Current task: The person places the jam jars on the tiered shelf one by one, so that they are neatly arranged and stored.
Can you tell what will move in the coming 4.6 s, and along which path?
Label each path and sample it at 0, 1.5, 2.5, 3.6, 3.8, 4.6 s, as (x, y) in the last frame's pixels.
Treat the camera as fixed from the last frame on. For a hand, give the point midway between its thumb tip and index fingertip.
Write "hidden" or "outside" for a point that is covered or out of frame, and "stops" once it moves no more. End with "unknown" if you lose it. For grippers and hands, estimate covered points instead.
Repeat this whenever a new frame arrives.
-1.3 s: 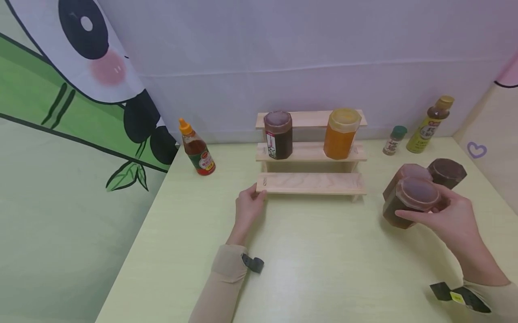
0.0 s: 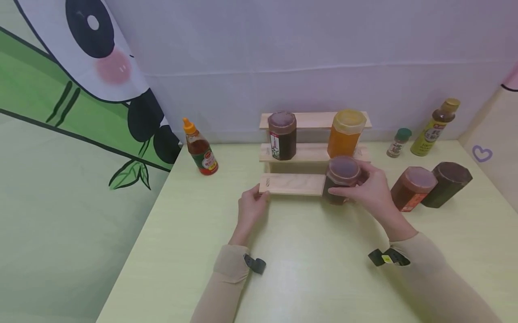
dark jam jar with pink label: (341, 179) (287, 171) (282, 171) stops
right hand: (329, 174) (276, 166) (273, 166) (289, 176) (294, 177) (325, 183)

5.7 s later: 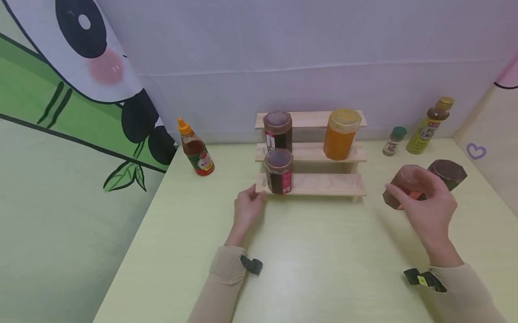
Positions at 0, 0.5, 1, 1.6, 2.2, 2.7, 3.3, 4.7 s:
red jam jar with orange label: (407, 187) (407, 187) (407, 187) (407, 187) (407, 186) (405, 187) (404, 184) (360, 173)
right hand: (392, 178) (408, 180) (408, 182) (402, 183) (397, 182) (398, 184) (396, 181) (352, 168)

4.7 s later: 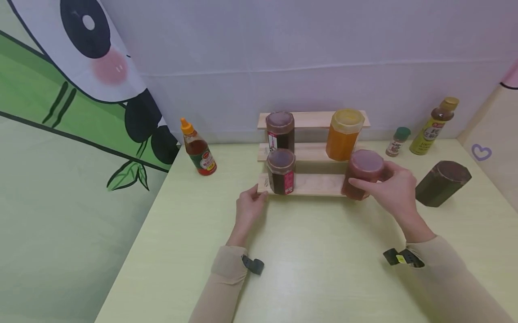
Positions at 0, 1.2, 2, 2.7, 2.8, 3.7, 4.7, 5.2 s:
red jam jar with orange label: (363, 174) (322, 170) (318, 170) stops
right hand: (354, 168) (313, 166) (309, 167) (314, 168) (316, 168) (355, 171) (431, 167) (442, 175)

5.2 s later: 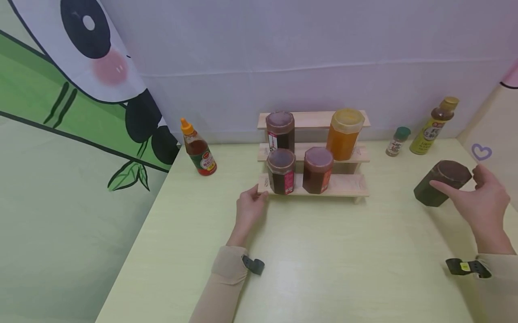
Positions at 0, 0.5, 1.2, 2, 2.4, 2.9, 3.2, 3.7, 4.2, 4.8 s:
dark green jam jar: (442, 183) (442, 183) (442, 183) (439, 183) (431, 175) (410, 168) (391, 168) (372, 167) (358, 170) (354, 172)
right hand: (442, 175) (434, 181) (428, 184) (427, 183) (416, 176) (393, 170) (375, 169) (357, 167) (346, 168) (340, 170)

